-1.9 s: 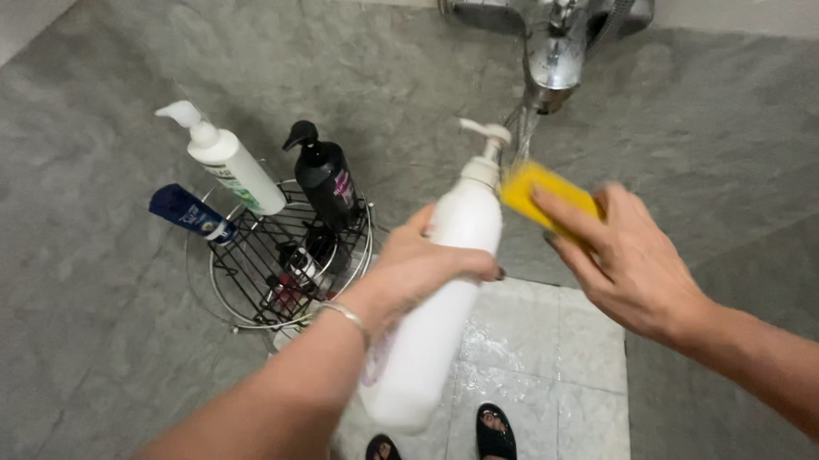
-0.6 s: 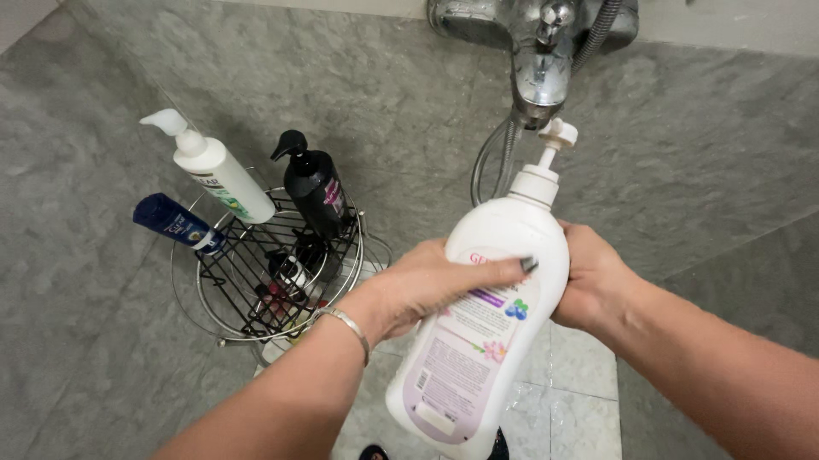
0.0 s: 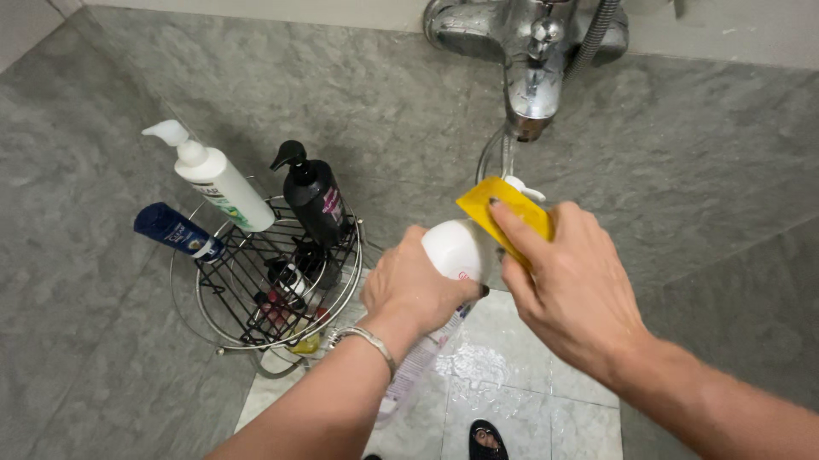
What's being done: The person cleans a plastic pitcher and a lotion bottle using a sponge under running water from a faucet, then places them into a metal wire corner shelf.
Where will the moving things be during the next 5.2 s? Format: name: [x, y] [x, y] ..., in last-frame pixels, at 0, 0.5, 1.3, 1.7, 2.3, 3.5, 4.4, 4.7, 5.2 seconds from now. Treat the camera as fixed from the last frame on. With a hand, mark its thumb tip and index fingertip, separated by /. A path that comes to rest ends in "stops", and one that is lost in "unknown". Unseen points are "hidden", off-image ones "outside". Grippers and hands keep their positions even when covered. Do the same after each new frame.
large white pump bottle with purple label: [429, 304] [415, 289] [423, 305] [421, 298] [437, 311] [428, 303] [453, 270] [451, 281] [448, 279]
yellow scrub brush: [507, 221] [504, 180] [500, 213] [536, 232] [512, 183] [554, 245] [563, 201] [549, 182] [553, 186]
left hand: [481, 292]/[433, 245] [492, 281]/[452, 235] [484, 287]/[445, 245] [472, 280]/[437, 240] [506, 300]/[469, 249] [477, 267]/[467, 248] [501, 245]/[485, 224] [506, 266]/[482, 225] [497, 278]/[469, 229]
right hand: [506, 258]/[495, 206] [507, 217]/[494, 174] [508, 249]/[487, 200] [539, 276]/[520, 217] [516, 223]/[498, 183] [550, 275]/[536, 215] [561, 247]/[552, 186] [539, 227]/[530, 168] [554, 229]/[542, 175]

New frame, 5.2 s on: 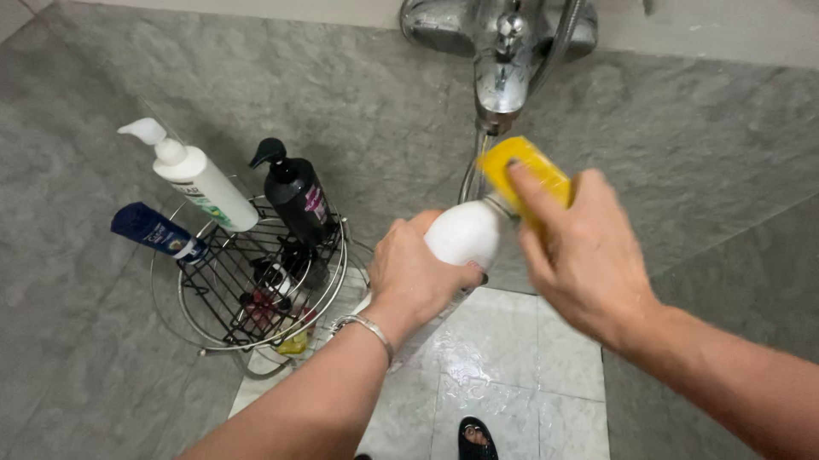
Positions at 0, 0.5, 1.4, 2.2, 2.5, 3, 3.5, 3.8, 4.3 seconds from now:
large white pump bottle with purple label: [429, 277] [419, 295] [391, 274] [428, 322] [418, 323] [468, 304] [427, 288] [400, 295] [408, 281]
yellow scrub brush: [527, 183] [500, 191] [576, 178] [504, 186] [564, 218] [549, 251] [540, 225] [487, 235] [494, 182]
left hand: [476, 275]/[448, 227] [469, 277]/[448, 242] [448, 280]/[420, 221] [465, 290]/[456, 263] [438, 269]/[451, 271] [484, 245]/[450, 237] [472, 295]/[441, 231] [446, 304]/[419, 247] [447, 290]/[420, 239]
right hand: [529, 226]/[517, 173] [515, 238]/[493, 183] [585, 208]/[606, 168] [511, 243]/[497, 184] [559, 241]/[573, 211] [534, 248]/[510, 250] [534, 232]/[532, 244] [497, 276]/[492, 203] [494, 231]/[474, 171]

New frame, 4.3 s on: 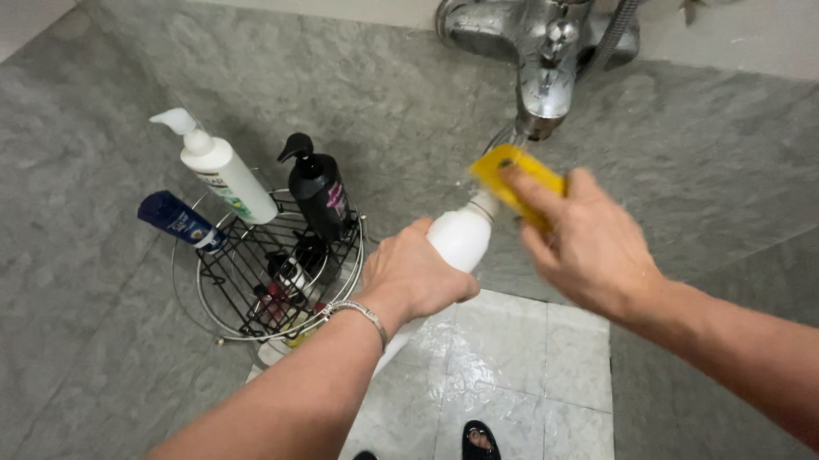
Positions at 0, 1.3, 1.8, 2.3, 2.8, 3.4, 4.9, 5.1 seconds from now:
large white pump bottle with purple label: [429, 281] [430, 327] [448, 320] [430, 342] [425, 337] [427, 336] [418, 314] [417, 316]
yellow scrub brush: [521, 187] [527, 194] [543, 193] [507, 181] [494, 204] [550, 194] [491, 217] [474, 215]
left hand: [469, 292]/[441, 240] [457, 277]/[474, 277] [452, 258]/[477, 266] [458, 284]/[474, 297] [452, 272]/[471, 288] [439, 275]/[459, 288] [470, 320]/[423, 222] [468, 322]/[424, 223]
right hand: [519, 236]/[501, 174] [527, 239]/[515, 181] [561, 232]/[555, 175] [526, 229]/[504, 166] [522, 243]/[491, 178] [560, 242]/[540, 178] [506, 260]/[529, 195] [505, 244]/[520, 174]

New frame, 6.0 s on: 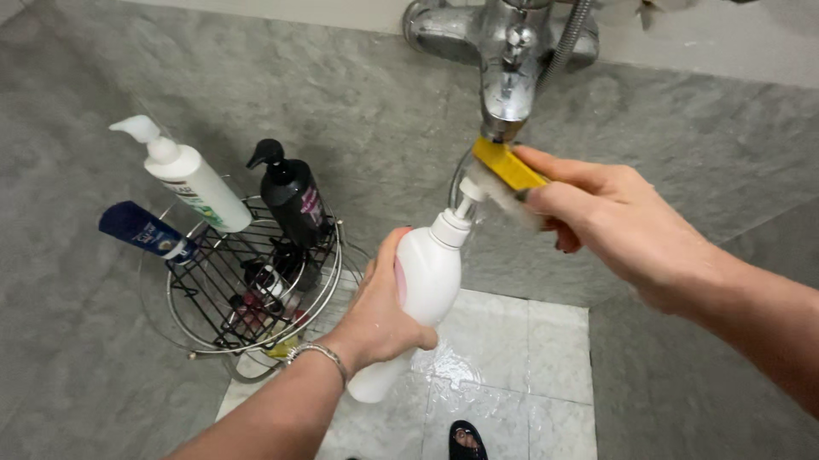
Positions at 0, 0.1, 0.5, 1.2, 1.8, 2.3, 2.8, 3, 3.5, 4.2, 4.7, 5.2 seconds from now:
large white pump bottle with purple label: [409, 300] [411, 301] [402, 307] [393, 310] [392, 304] [411, 303] [436, 303] [432, 306] [423, 300] [446, 299] [446, 290] [464, 291]
yellow scrub brush: [512, 179] [496, 165] [499, 174] [481, 177] [450, 226] [478, 207] [504, 204] [492, 199] [515, 215] [500, 205] [475, 223] [498, 186]
left hand: [435, 341]/[406, 226] [433, 340]/[406, 227] [423, 347]/[395, 235] [413, 351]/[389, 238] [421, 339]/[380, 227] [443, 330]/[392, 224] [470, 329]/[413, 223] [472, 327]/[412, 225] [455, 330]/[404, 216] [458, 307]/[428, 245] [458, 292]/[442, 245] [468, 302]/[464, 254]
right hand: [534, 198]/[521, 154] [520, 193]/[510, 148] [506, 191]/[496, 155] [503, 203]/[498, 165] [476, 282]/[462, 207] [493, 228]/[482, 201] [508, 216]/[507, 233] [501, 210]/[493, 224] [516, 206]/[505, 227] [507, 203]/[491, 218] [490, 234]/[476, 227] [511, 179]/[497, 207]

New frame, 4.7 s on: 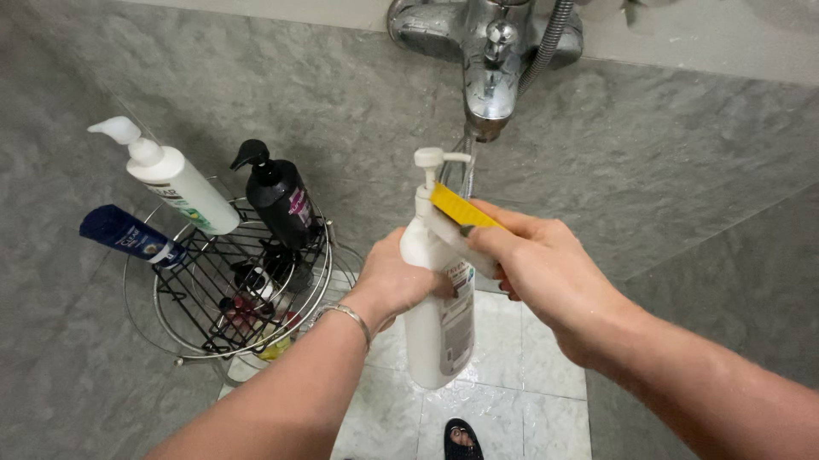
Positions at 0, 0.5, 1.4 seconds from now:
large white pump bottle with purple label: [439, 291] [456, 292] [450, 295]
yellow scrub brush: [466, 224] [489, 187] [482, 204]
left hand: [451, 293]/[435, 246] [461, 303]/[457, 255] [464, 293]/[451, 255]
right hand: [481, 235]/[467, 227] [501, 179]/[489, 208] [507, 245]/[486, 198]

